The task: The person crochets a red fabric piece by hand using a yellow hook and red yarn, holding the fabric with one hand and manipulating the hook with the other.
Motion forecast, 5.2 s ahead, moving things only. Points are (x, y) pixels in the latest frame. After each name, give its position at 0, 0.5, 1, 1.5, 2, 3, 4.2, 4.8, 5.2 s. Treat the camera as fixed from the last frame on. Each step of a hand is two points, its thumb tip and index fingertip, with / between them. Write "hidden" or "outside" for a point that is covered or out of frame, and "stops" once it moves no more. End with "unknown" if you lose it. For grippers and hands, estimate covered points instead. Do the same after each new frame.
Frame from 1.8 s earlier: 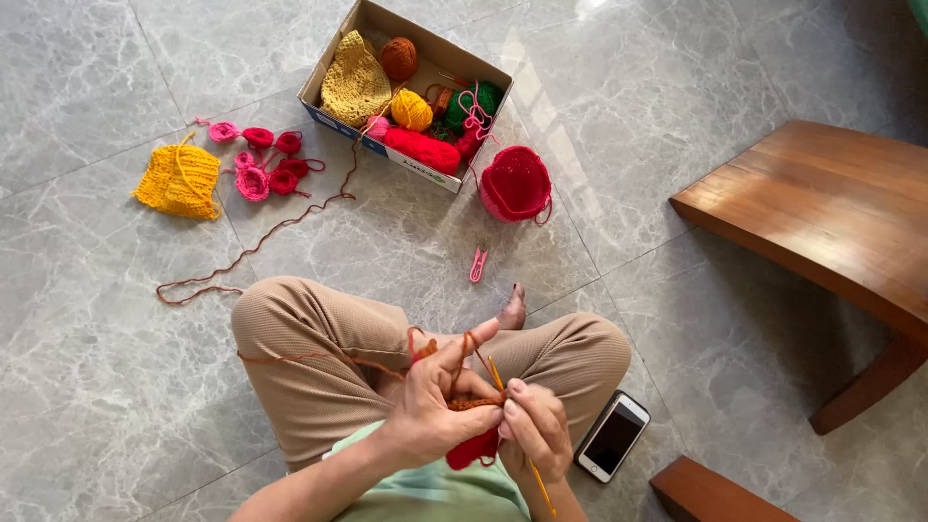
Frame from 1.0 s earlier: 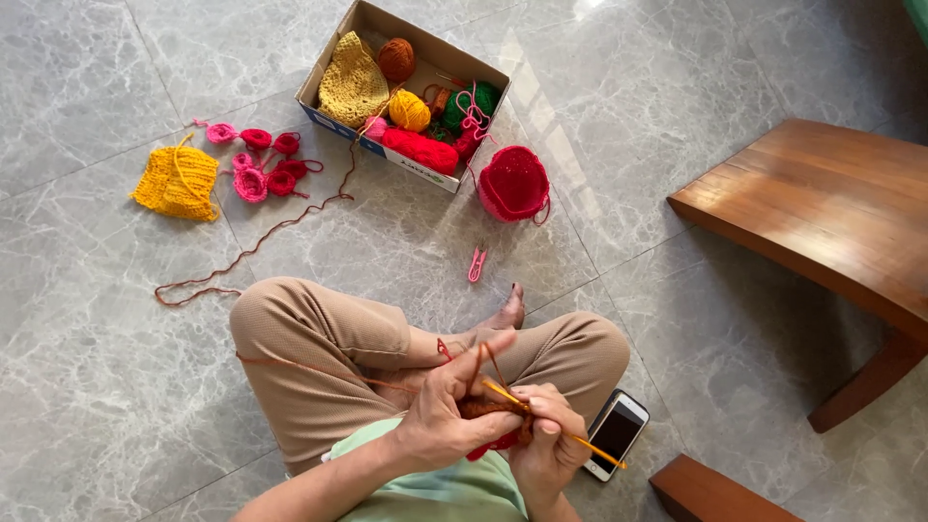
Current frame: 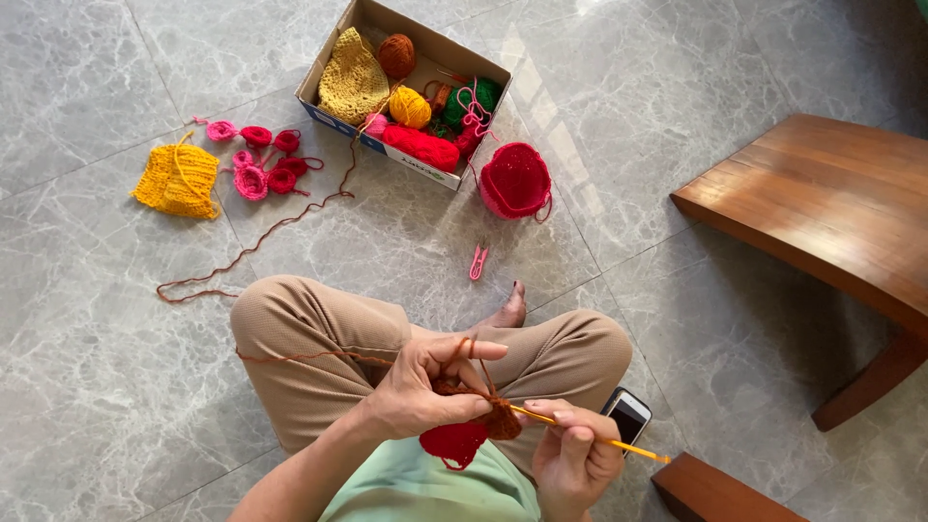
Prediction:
yellow crochet hook: (587, 435) (537, 435) (552, 421) (572, 448) (566, 412) (568, 408) (564, 391) (561, 441) (525, 434)
red and brown crochet piece: (467, 426) (486, 439) (490, 444) (469, 449) (485, 442) (494, 439) (480, 437) (477, 417) (468, 440)
left hand: (483, 408)/(502, 353) (503, 417)/(507, 328) (502, 420)/(503, 325) (480, 425)/(509, 354) (500, 416)/(514, 363) (495, 415)/(504, 339) (486, 422)/(494, 361) (484, 404)/(496, 346) (488, 419)/(504, 350)
right hand: (583, 433)/(565, 422) (517, 424)/(520, 413) (531, 414)/(527, 403) (563, 456)/(550, 430) (573, 414)/(548, 407) (578, 418)/(556, 396) (577, 389)/(558, 384) (528, 418)/(532, 408) (509, 433)/(512, 418)

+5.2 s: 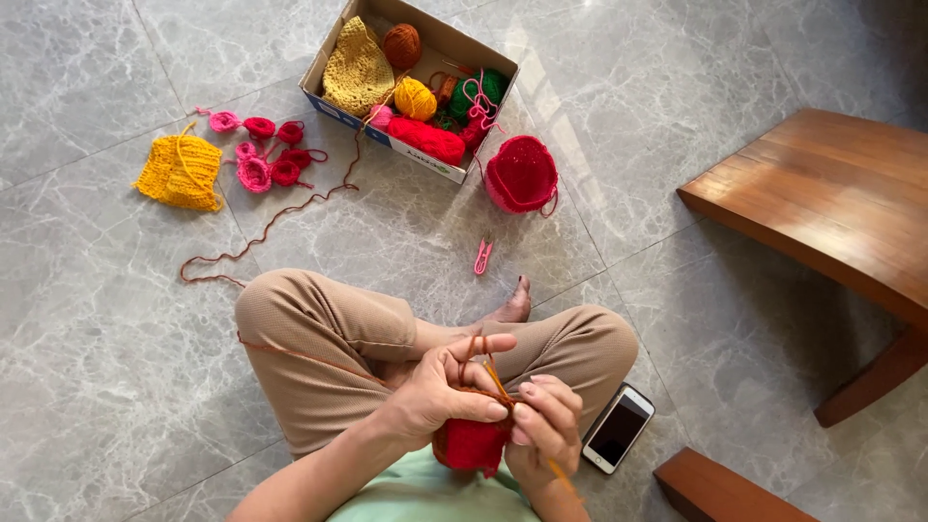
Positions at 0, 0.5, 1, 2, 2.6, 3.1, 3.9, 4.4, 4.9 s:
yellow crochet hook: (531, 429) (552, 416) (525, 425) (561, 407) (540, 428) (578, 439) (560, 418) (559, 387) (583, 412)
red and brown crochet piece: (473, 435) (485, 427) (482, 427) (498, 423) (477, 440) (470, 440) (494, 421) (492, 430) (490, 415)
left hand: (493, 414)/(510, 344) (500, 416)/(507, 343) (503, 406)/(497, 320) (477, 384)/(479, 316) (502, 420)/(501, 324) (483, 420)/(499, 328) (500, 424)/(508, 339) (484, 412)/(500, 352) (481, 406)/(502, 360)
right hand: (515, 428)/(518, 413) (545, 417)/(532, 403) (508, 409)/(512, 406) (563, 408)/(547, 396) (525, 427)/(520, 413) (573, 446)/(557, 425) (550, 414)/(540, 401) (575, 387)/(551, 385) (573, 409)/(556, 404)

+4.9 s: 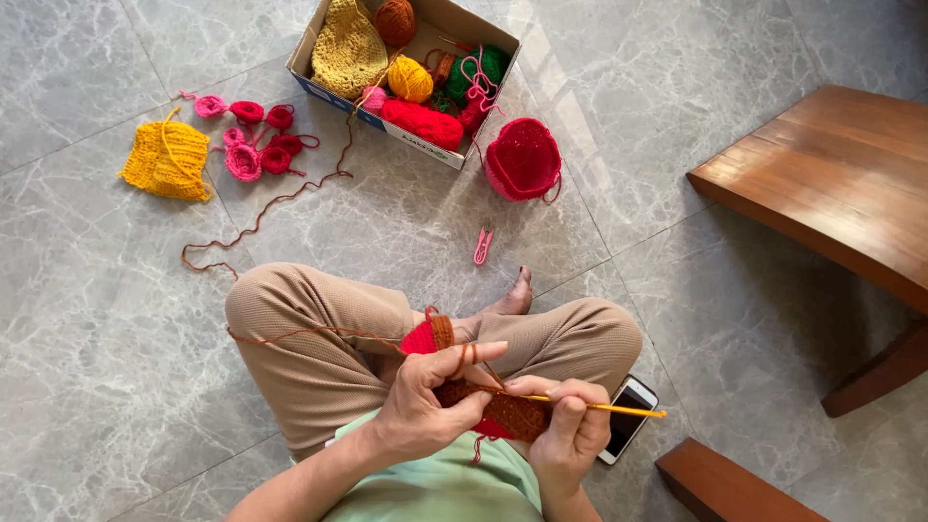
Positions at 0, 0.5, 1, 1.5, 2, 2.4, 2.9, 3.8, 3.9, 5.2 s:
yellow crochet hook: (587, 406) (546, 422) (555, 403) (595, 413) (577, 414) (563, 448) (586, 432) (543, 427) (557, 426) (591, 422)
red and brown crochet piece: (492, 409) (480, 421) (495, 420) (520, 403) (519, 430) (503, 430) (489, 435) (490, 431) (488, 436) (491, 443)
brown yarn strand: (297, 332) (298, 351) (298, 347) (281, 344) (280, 346) (292, 328) (291, 333) (288, 333) (288, 349) (292, 334)
left hand: (482, 399)/(504, 353) (494, 404)/(507, 343) (502, 409)/(523, 364) (408, 387)/(411, 427) (450, 370)/(503, 320) (531, 414)/(481, 294) (507, 421)/(498, 299) (514, 418)/(494, 313) (509, 416)/(502, 316) (510, 435)/(520, 332)
right hand: (576, 403)/(559, 397) (533, 422)/(531, 403) (555, 405)/(536, 396) (611, 413)/(582, 413) (596, 414)/(569, 414) (547, 430)/(549, 418) (583, 441)/(564, 414) (529, 419)/(531, 407) (544, 432)/(539, 409) (601, 433)/(573, 415)

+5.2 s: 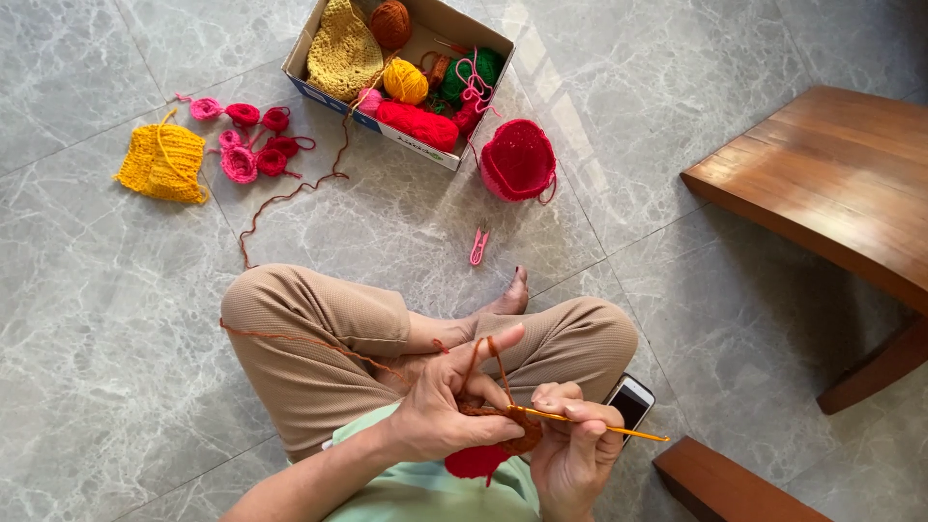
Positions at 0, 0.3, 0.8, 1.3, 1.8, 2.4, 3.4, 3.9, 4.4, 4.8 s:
yellow crochet hook: (590, 423) (594, 427) (586, 404) (557, 430) (572, 378) (534, 420) (561, 394) (546, 407) (582, 416) (558, 408)
red and brown crochet piece: (490, 445) (479, 458) (481, 431) (504, 404) (506, 433) (466, 374) (502, 406) (491, 404) (481, 413) (486, 396)
left hand: (510, 437)/(519, 334) (499, 446)/(526, 342) (503, 417)/(524, 336) (495, 396)/(507, 338) (489, 408)/(507, 353) (491, 379)/(486, 311) (498, 398)/(503, 312) (501, 386)/(506, 352) (486, 399)/(480, 292) (502, 399)/(504, 320)
right hand: (600, 434)/(572, 417) (604, 437)/(577, 420) (603, 408)/(574, 404) (543, 404)/(546, 395) (591, 379)/(564, 378) (516, 395)/(521, 390) (558, 394)/(546, 383) (515, 379)/(513, 367) (580, 424)/(563, 402) (553, 412)/(539, 392)

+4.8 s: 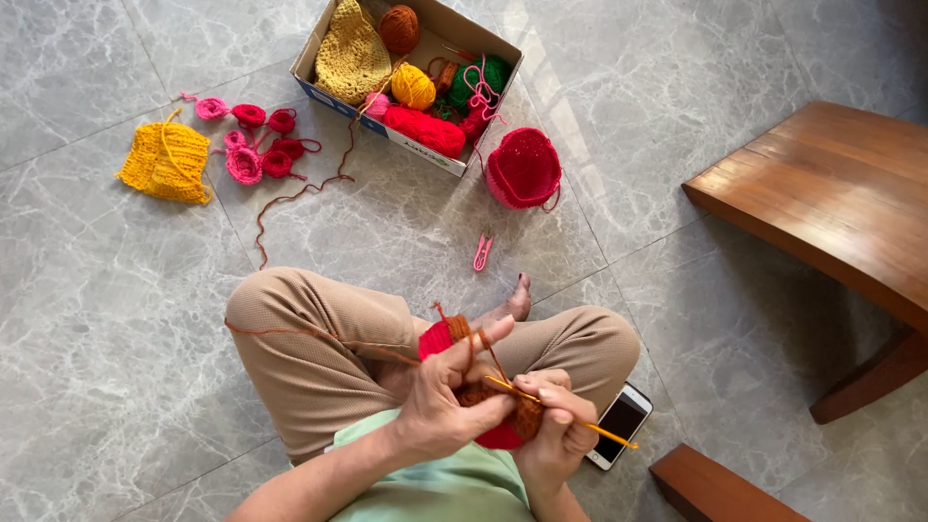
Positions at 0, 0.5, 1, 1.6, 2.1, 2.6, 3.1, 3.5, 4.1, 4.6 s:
yellow crochet hook: (561, 413) (543, 428) (575, 426) (585, 432) (555, 397) (595, 400) (604, 424) (604, 412) (567, 381) (579, 392)
red and brown crochet piece: (490, 400) (487, 422) (479, 419) (460, 438) (475, 423) (528, 409) (530, 426) (532, 426) (497, 422) (480, 422)
brown yarn strand: (290, 331) (290, 339) (293, 325) (291, 326) (295, 327) (298, 321) (289, 313) (292, 314) (290, 302) (288, 301)
left hand: (506, 404)/(509, 325) (510, 406)/(513, 315) (498, 402)/(505, 321) (487, 426)/(516, 353) (513, 415)/(526, 332) (468, 388)/(450, 384) (491, 362)/(451, 369) (522, 409)/(506, 294) (491, 412)/(505, 328) (480, 412)/(507, 342)
right hand: (557, 417)/(542, 397) (524, 419)/(529, 410) (569, 432)/(556, 408) (586, 444)/(567, 421) (568, 404)/(544, 394) (617, 396)/(593, 396) (630, 420)/(603, 422) (617, 418)/(593, 401) (583, 377)/(562, 375) (587, 398)/(564, 388)

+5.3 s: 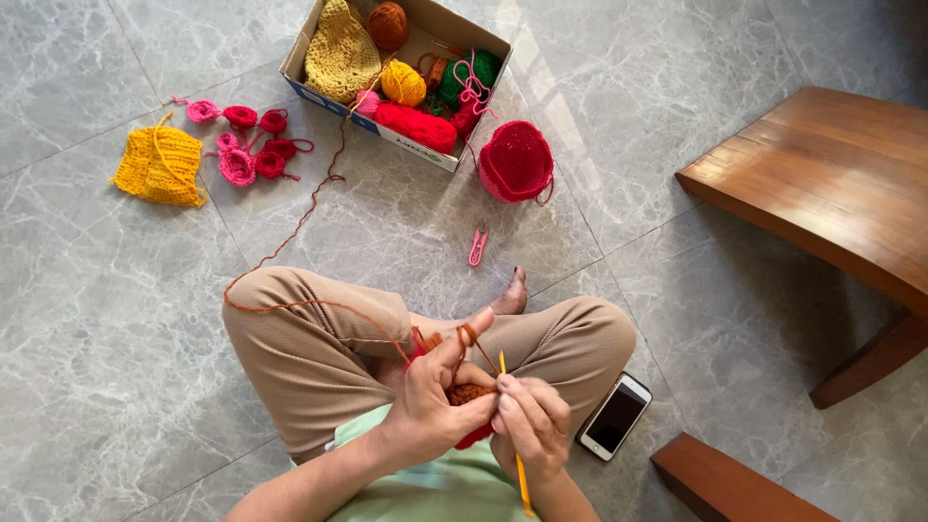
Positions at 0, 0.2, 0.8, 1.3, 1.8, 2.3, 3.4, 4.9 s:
yellow crochet hook: (515, 434) (523, 422) (569, 403) (526, 407) (572, 423) (544, 412) (579, 417) (551, 373)
red and brown crochet piece: (467, 406) (469, 425) (472, 393) (470, 390) (464, 406) (492, 427) (451, 440) (485, 429)
left hand: (492, 404)/(493, 316) (492, 411)/(494, 317) (487, 393)/(496, 327) (499, 396)/(473, 301) (481, 393)/(473, 297) (508, 413)/(506, 327) (468, 434)/(511, 364) (480, 397)/(497, 350)
right hand: (494, 409)/(501, 401) (503, 423)/(506, 408) (582, 413)/(557, 395) (510, 391)/(514, 383) (560, 424)/(550, 406) (527, 406)/(526, 396) (588, 425)/(563, 412) (570, 373)/(547, 370)

